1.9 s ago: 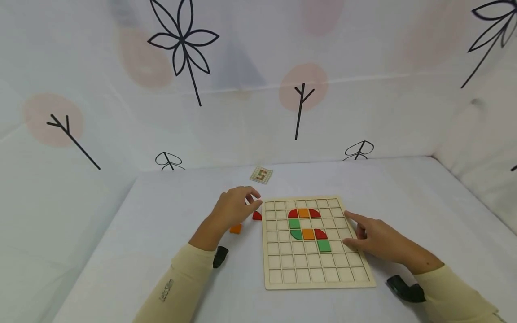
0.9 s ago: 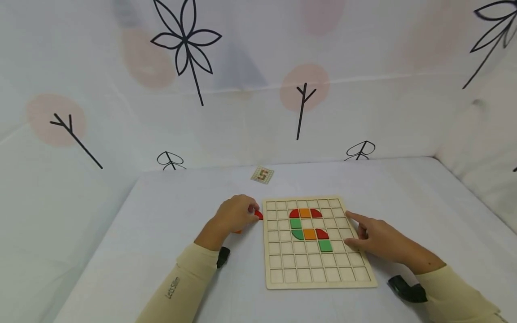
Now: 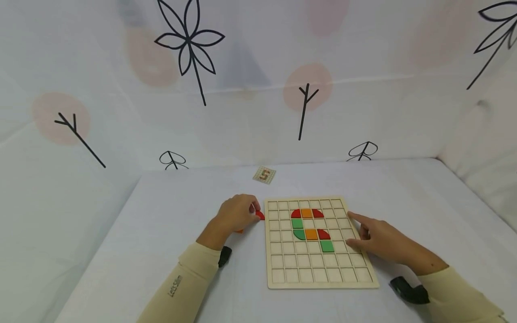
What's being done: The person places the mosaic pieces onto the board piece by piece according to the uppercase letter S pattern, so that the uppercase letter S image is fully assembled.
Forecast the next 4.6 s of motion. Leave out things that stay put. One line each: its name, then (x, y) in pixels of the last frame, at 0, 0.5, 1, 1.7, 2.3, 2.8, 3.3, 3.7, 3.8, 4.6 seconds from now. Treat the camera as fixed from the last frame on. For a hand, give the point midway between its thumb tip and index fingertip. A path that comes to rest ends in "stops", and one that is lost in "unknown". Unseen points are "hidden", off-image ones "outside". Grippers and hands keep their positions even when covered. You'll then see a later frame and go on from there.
red quarter-circle mosaic piece: (260, 215) (260, 215) (259, 214) (262, 206) (277, 210) (296, 223) (322, 239) (329, 247) (329, 249) (330, 257)
left hand: (266, 216) (266, 217) (265, 213) (270, 205) (285, 209) (305, 222) (332, 236) (339, 245) (340, 247) (341, 257)

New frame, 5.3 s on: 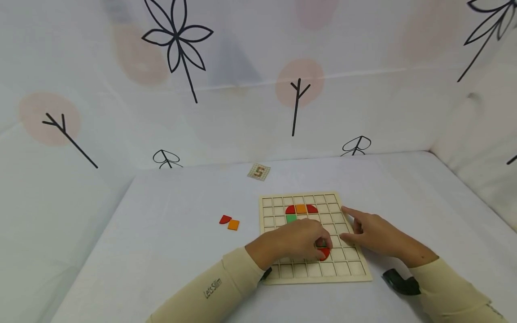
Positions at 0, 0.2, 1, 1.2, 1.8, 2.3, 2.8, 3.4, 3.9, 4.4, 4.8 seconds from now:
orange square mosaic piece: (233, 224) (233, 224) (233, 224) (233, 224) (233, 224) (233, 224) (233, 224) (233, 225) (234, 224) (251, 226) (274, 233)
left hand: (335, 257) (336, 258) (321, 246) (304, 237) (255, 221) (244, 224) (242, 227) (242, 227) (242, 228) (259, 228) (283, 237)

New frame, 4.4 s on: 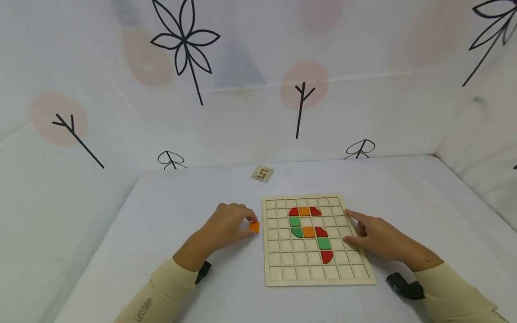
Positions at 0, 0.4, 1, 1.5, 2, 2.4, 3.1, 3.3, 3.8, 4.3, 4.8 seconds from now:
orange square mosaic piece: (254, 228) (277, 235) (302, 245) (311, 253) (313, 255) stops
left hand: (262, 230) (286, 239) (313, 248) (322, 255) (325, 261) (325, 263) (316, 251) (299, 239) (255, 221) (236, 224) (234, 224)

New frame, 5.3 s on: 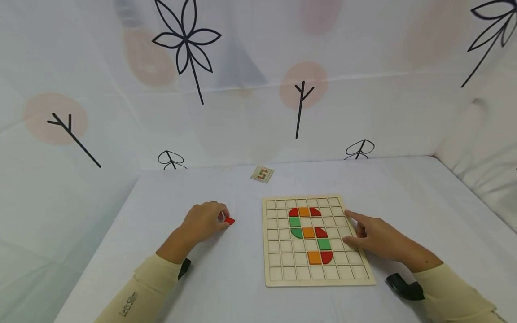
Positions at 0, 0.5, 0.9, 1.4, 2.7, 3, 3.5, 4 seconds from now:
red quarter-circle mosaic piece: (229, 221) (230, 221) (231, 221) (236, 218) (295, 244) (295, 249) (296, 256) hidden
left hand: (234, 223) (235, 224) (237, 223) (243, 219) (303, 244) (304, 248) (303, 255) unknown

